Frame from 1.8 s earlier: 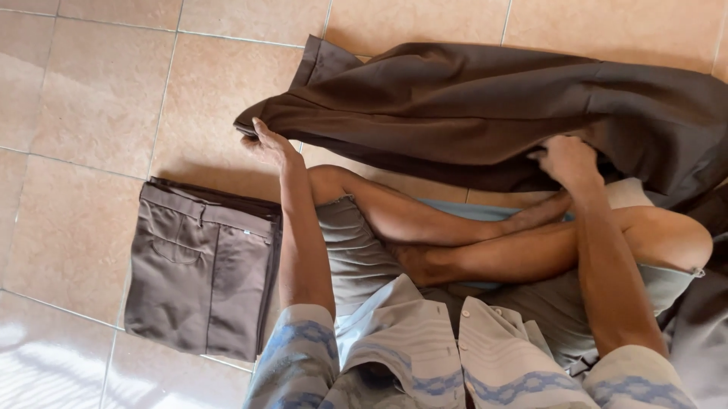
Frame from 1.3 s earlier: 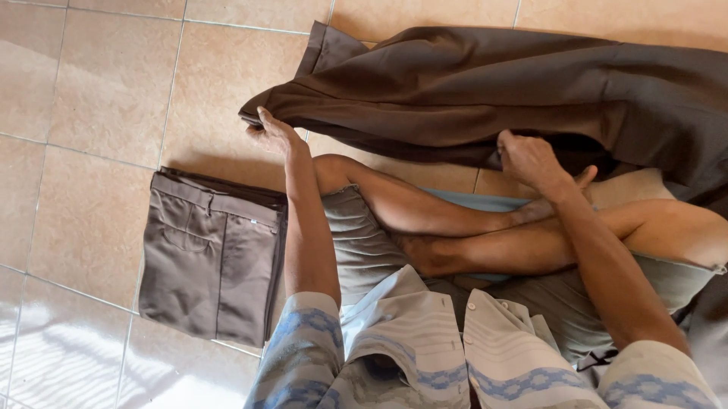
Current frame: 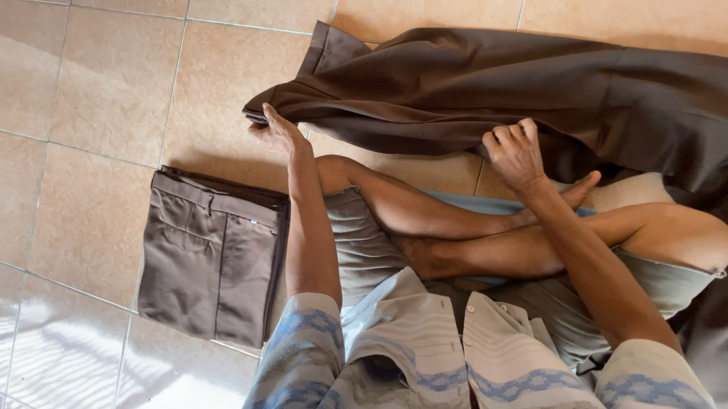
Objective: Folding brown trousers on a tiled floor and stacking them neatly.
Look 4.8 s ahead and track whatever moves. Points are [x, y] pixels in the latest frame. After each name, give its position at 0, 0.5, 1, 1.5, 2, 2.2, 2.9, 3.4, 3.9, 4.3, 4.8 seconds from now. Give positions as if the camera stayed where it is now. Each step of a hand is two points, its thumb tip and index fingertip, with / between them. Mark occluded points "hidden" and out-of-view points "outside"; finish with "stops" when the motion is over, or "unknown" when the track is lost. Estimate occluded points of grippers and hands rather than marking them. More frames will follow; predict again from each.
brown trousers: [495, 93] [496, 105] [498, 105] [494, 112] [522, 97] [528, 83] [470, 78] [447, 83] [464, 70] [446, 89] [436, 90]
left hand: [265, 102]/[261, 115] [265, 104]/[258, 116] [265, 105]/[258, 118] [264, 105]/[256, 118] [351, 90]/[310, 80] [487, 135]/[487, 95] [361, 82]/[368, 60] [337, 55]/[343, 39] [328, 125]/[333, 112] [396, 130]/[386, 108] [401, 132]/[387, 104]
right hand: [494, 132]/[491, 136] [488, 185]/[488, 185] [510, 158]/[500, 149] [497, 195]/[493, 182] [516, 135]/[520, 128] [511, 120]/[510, 109] [587, 112]/[604, 89] [636, 76]/[626, 53] [561, 150]/[557, 124] [535, 145]/[543, 128] [586, 118]/[600, 119]

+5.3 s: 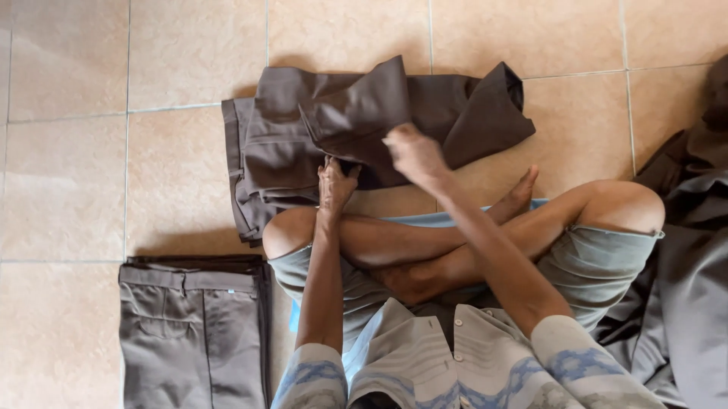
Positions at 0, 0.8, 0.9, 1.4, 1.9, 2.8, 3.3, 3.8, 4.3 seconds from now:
brown trousers: [364, 131] [348, 133] [348, 132] [354, 136] [350, 136] [349, 139] [355, 138] [367, 139] [373, 138]
left hand: [364, 170]/[345, 158] [350, 184]/[327, 166] [351, 184]/[325, 164] [350, 185]/[325, 167] [352, 187]/[322, 163] [308, 155]/[307, 157] [331, 150]/[301, 133] [310, 155]/[301, 146] [380, 177]/[373, 147]
right hand: [394, 152]/[393, 142] [488, 133]/[499, 127] [478, 137]/[490, 128] [493, 146]/[509, 145] [482, 144]/[503, 140] [486, 138]/[506, 135] [485, 133]/[508, 103] [466, 157]/[489, 135] [455, 159]/[466, 134]

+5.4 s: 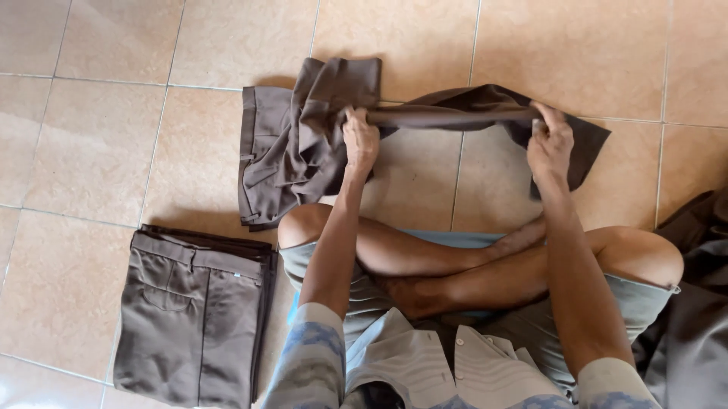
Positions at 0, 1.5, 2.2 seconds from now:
brown trousers: [392, 118] [406, 152] [399, 151]
left hand: [366, 132]/[368, 118] [391, 181]/[382, 157] [354, 182]/[342, 175]
right hand: [542, 121]/[537, 100] [508, 178]/[545, 172] [565, 157]/[576, 163]

